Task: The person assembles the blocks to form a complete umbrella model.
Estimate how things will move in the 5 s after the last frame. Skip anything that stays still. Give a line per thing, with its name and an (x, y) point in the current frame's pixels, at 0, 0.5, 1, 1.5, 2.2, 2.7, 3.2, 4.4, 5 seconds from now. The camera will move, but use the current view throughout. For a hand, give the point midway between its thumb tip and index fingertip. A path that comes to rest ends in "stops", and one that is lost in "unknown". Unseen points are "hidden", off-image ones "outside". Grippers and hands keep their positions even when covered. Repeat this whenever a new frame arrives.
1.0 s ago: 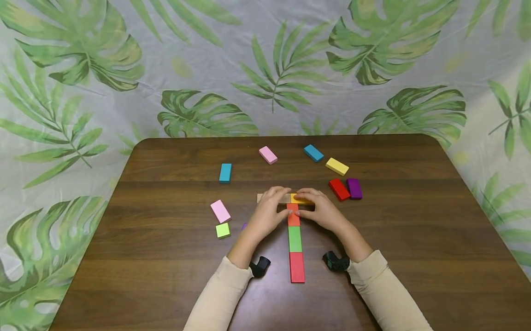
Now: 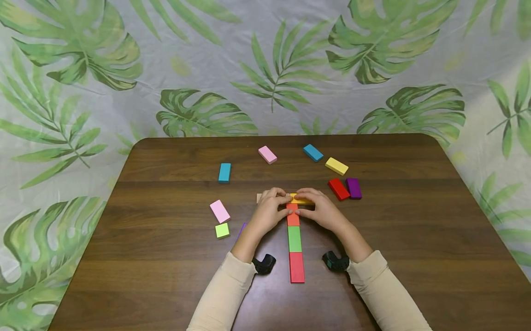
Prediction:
dark purple block: (354, 188) (354, 188) (354, 188) (354, 188) (355, 188) (358, 189) (355, 183) (335, 185) (332, 193)
right hand: (298, 203) (312, 186) (344, 178) (358, 181) (356, 187) (359, 188) (354, 182) (335, 184) (332, 191)

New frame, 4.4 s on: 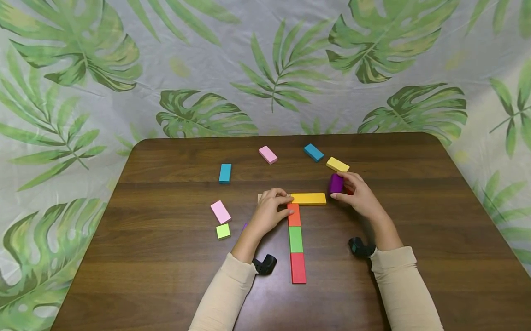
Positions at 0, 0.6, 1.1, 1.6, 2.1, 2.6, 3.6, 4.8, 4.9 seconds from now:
dark purple block: (336, 185) (333, 193) stops
dark red block: (343, 188) (343, 188) (343, 188) (343, 188) (343, 188) (343, 188) (355, 186) (353, 177) (352, 175)

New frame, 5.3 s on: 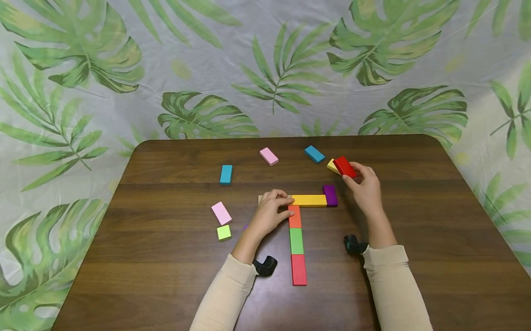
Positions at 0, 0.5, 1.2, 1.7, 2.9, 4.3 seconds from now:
dark red block: (345, 167) (332, 165) (323, 170) (320, 173) stops
right hand: (349, 169) (336, 167) (328, 171) (326, 173) (328, 174) (342, 162)

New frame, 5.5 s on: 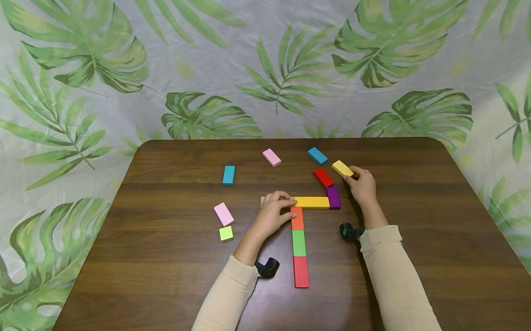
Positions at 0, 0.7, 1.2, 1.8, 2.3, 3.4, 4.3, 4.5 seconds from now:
short pale yellow block: (343, 169) (338, 160) (320, 158) (309, 161) (303, 162) stops
right hand: (350, 171) (343, 163) (327, 161) (316, 163) (311, 164) (312, 166) (316, 161) (320, 156)

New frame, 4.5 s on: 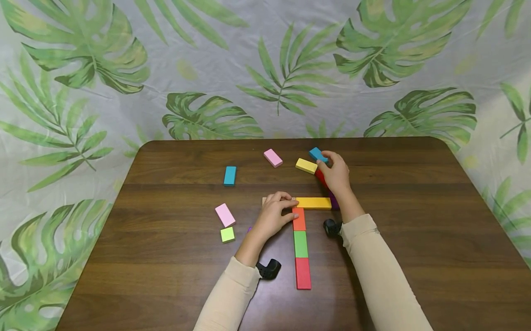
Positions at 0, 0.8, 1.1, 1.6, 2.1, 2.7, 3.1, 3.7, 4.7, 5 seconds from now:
right hand: (322, 157) (326, 169) (322, 170) (317, 167) (317, 166) (319, 166) (322, 164) (324, 172) stops

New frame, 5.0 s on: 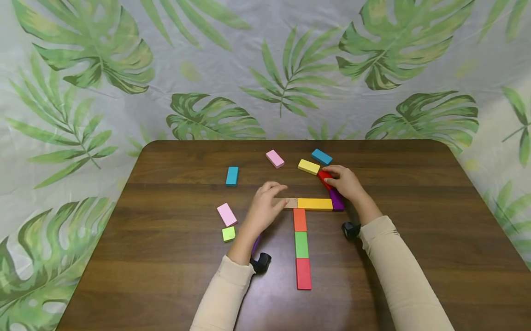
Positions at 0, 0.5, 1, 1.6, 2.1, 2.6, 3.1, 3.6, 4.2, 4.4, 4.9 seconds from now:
teal blue block: (232, 176) (232, 176) (232, 176) (232, 176) (232, 176) (234, 179) (248, 184) (254, 192) (256, 196) stops
left hand: (291, 192) (263, 166) (249, 166) (243, 172) (239, 175) (239, 178) (253, 184) (259, 192) (262, 196) stops

